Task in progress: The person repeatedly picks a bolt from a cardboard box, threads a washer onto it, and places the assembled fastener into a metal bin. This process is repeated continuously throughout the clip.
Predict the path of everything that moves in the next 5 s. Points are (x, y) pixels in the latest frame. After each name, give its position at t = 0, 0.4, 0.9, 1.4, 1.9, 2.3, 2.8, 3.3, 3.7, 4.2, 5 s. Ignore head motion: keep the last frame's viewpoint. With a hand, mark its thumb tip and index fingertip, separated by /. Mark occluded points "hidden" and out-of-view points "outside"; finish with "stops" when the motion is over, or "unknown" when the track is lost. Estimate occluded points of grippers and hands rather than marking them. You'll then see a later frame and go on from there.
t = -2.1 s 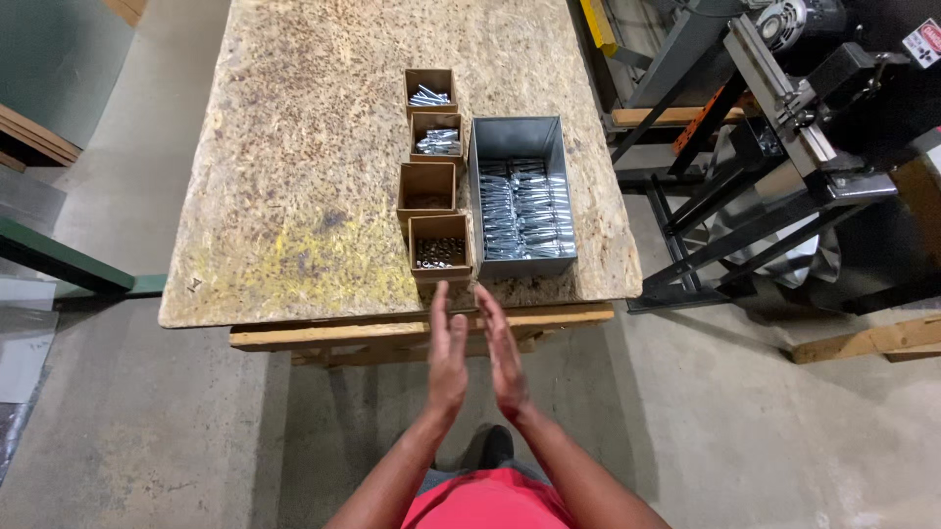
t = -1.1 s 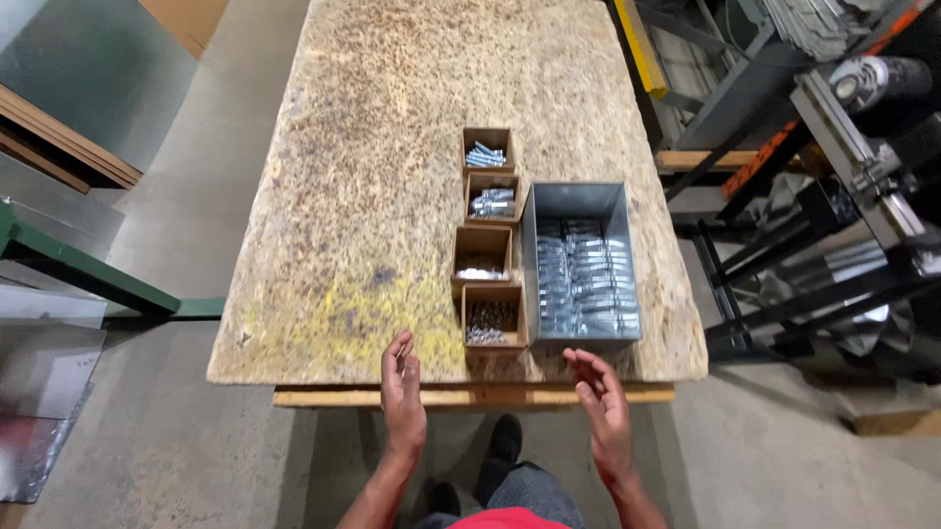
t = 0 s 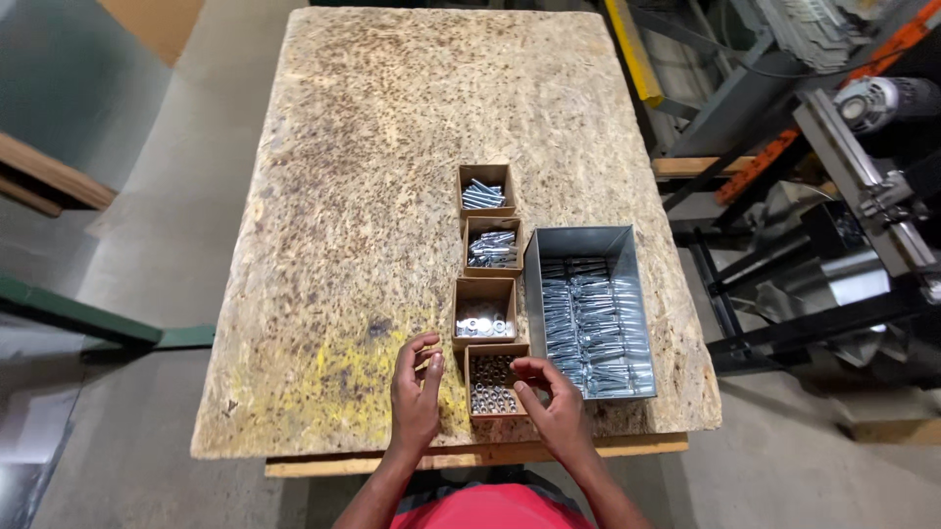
silver metal sleeve: hidden hidden hidden hidden hidden hidden hidden hidden hidden (498, 248) (526, 307)
left hand: (436, 355)/(438, 337) (440, 353)/(445, 337) (461, 315)/(458, 299) (478, 249)/(475, 237) (474, 194)/(481, 198) (474, 195)/(484, 196) (526, 209)/(522, 231) (533, 261)/(532, 267) (509, 231)/(513, 251) (488, 237)/(482, 230) (517, 290)/(509, 285)
right hand: (519, 383)/(516, 364) (521, 378)/(521, 361) (534, 371)/(531, 354) (556, 362)/(553, 346) (572, 373)/(571, 357) (583, 372)/(582, 355) (574, 347)/(574, 330) (554, 350)/(539, 358) (558, 361)/(542, 366) (569, 356)/(549, 355) (554, 345)/(534, 336)

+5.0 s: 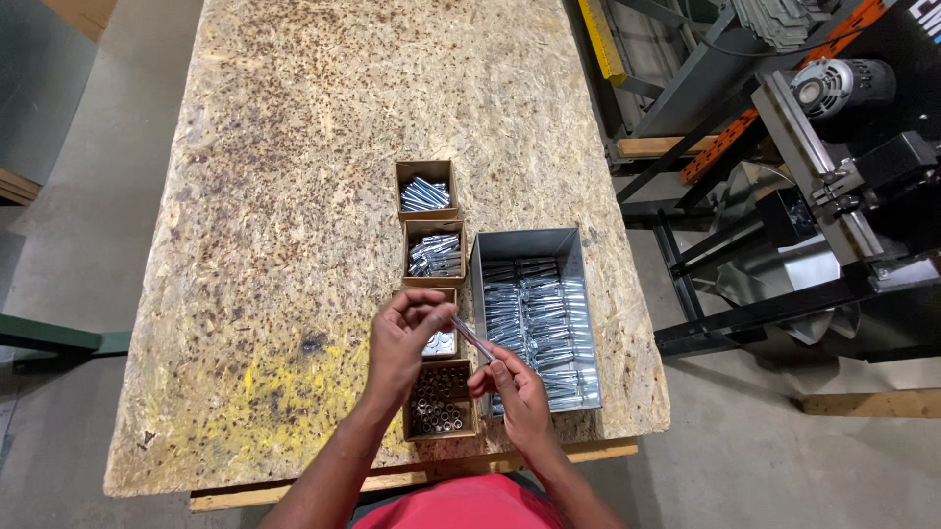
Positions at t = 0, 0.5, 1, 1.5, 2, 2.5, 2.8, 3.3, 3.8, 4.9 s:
silver bolt: (481, 348) (483, 350) (489, 353) (504, 354) (491, 357) (491, 363) (495, 362) (499, 372) (504, 371) (502, 379)
silver metal sleeve: (460, 326) (475, 344) (486, 349) (501, 349) (488, 354) (490, 361) (495, 362) (499, 372) (504, 371) (502, 379)
flat steel washer: hidden hidden hidden hidden (465, 323) (485, 349) (490, 348) (494, 358) (499, 356) (492, 370)
left hand: (449, 309)/(442, 302) (477, 345)/(477, 330) (437, 334)/(441, 326) (420, 328)/(435, 326) (458, 326)/(463, 320) (476, 365)/(483, 338) (459, 367)/(448, 386) (442, 397)/(449, 399) (437, 396)/(448, 401) (493, 365)/(496, 359)
right hand: (493, 364)/(475, 351) (503, 347)/(478, 340) (502, 351)/(476, 352) (519, 354)/(493, 352) (504, 356)/(479, 359) (502, 362)/(486, 356) (508, 361)/(494, 365) (509, 372)/(500, 376) (515, 371)/(504, 376) (511, 373)/(492, 382)

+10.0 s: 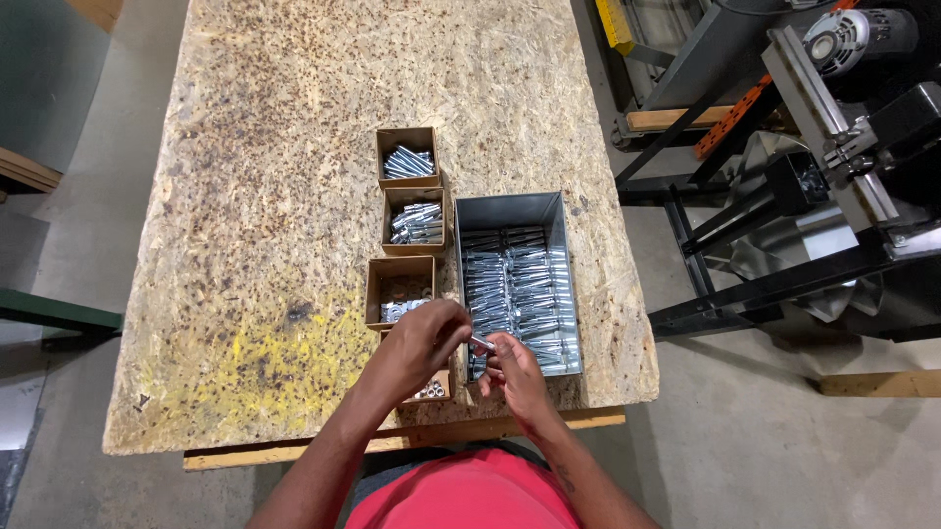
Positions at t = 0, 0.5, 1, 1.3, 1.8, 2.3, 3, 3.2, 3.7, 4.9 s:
silver bolt: (482, 344) (484, 350) (484, 334) (478, 331) (501, 288) (480, 244) hidden hidden hidden hidden
silver metal sleeve: (482, 344) (484, 350) (481, 334) (478, 331) (501, 288) (480, 244) hidden hidden hidden hidden
silver bolt: hidden hidden hidden hidden hidden hidden hidden hidden (477, 269) (452, 326)
left hand: (472, 329)/(466, 327) (467, 337)/(468, 342) (458, 339)/(464, 341) (455, 331)/(462, 333) (450, 278)/(448, 247) (405, 192)/(407, 176) (417, 160)/(428, 164) (418, 152)/(415, 166) (460, 270)/(463, 270) (443, 235)/(426, 226)
right hand: (498, 336)/(478, 346) (501, 340)/(485, 349) (492, 337)/(479, 335) (491, 331)/(488, 346) (505, 286)/(492, 292) (491, 249)/(486, 246) (485, 303)/(482, 287) (481, 305)/(479, 291) (481, 278)/(484, 261) (471, 329)/(467, 327)

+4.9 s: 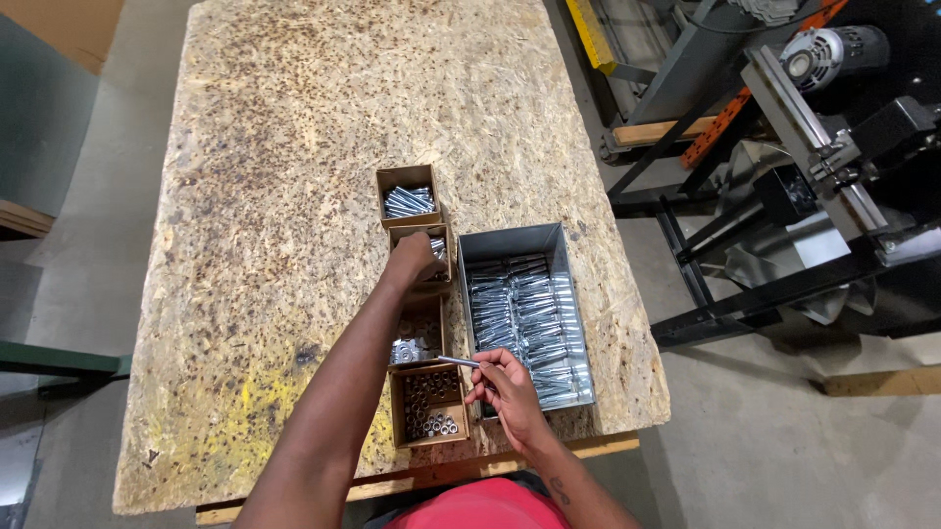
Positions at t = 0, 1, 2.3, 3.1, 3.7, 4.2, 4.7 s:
silver bolt: (462, 361) (480, 331) (509, 363) (477, 359) (459, 383) (476, 387) (499, 390)
silver metal sleeve: hidden (446, 301) (506, 362) (474, 357) (459, 383) hidden hidden
flat steel washer: hidden hidden hidden (458, 351) (445, 378) (473, 378) (494, 382)
left hand: (445, 267)/(428, 259) (451, 305)/(437, 280) (404, 320)/(402, 318) (452, 347)/(453, 340) (442, 369)/(449, 361) (449, 405)/(449, 402) (441, 394)/(446, 401)
right hand: (480, 364)/(476, 361) (497, 346)/(490, 331) (516, 357)/(505, 357) (485, 354)/(471, 352) (462, 375)/(455, 375) (477, 379)/(476, 387) (504, 382)/(503, 390)

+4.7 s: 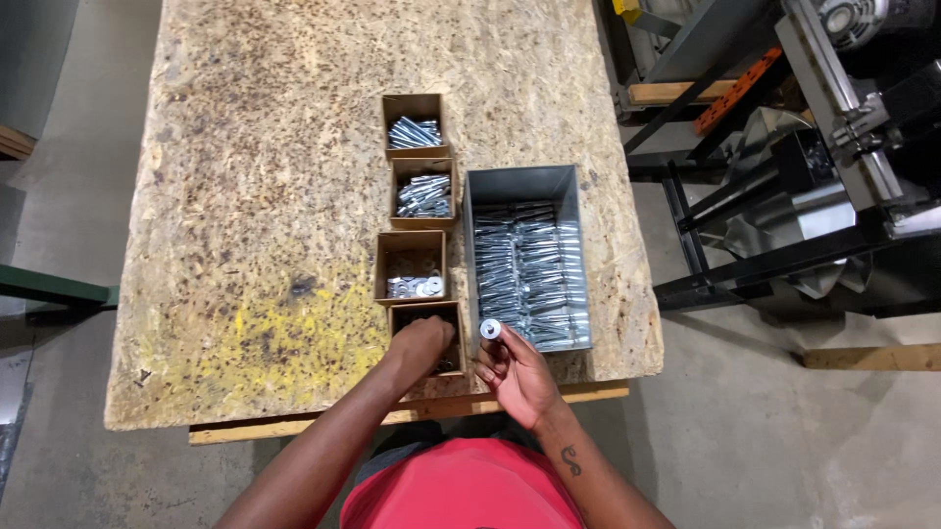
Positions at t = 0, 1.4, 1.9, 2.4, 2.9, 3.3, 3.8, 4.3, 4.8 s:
silver bolt: (494, 335) (507, 333) (508, 329) (514, 319) (519, 314) stops
silver metal sleeve: hidden (507, 333) (508, 329) (514, 319) (519, 314) stops
flat steel washer: (490, 328) (498, 328) (499, 325) (502, 320) (504, 314) (506, 310) (505, 311) hidden hidden
steel hex nut: hidden (503, 325) (506, 321) (517, 311) (516, 307) (514, 305) (515, 305) hidden hidden
left hand: (434, 340)/(439, 347) (500, 324)/(505, 319) (501, 317)/(508, 314) (514, 312)/(519, 302) (522, 296)/(519, 291) (517, 320)/(528, 301) (519, 315)/(526, 297) (513, 310)/(509, 312) (500, 321)/(503, 317)
right hand: (499, 328)/(498, 335) (511, 323)/(500, 326) (513, 320)/(502, 322) (522, 310)/(510, 313) (526, 302)/(512, 307) (528, 307)/(514, 310) (528, 309)/(511, 312) (532, 305)/(514, 310) (531, 301)/(511, 309)

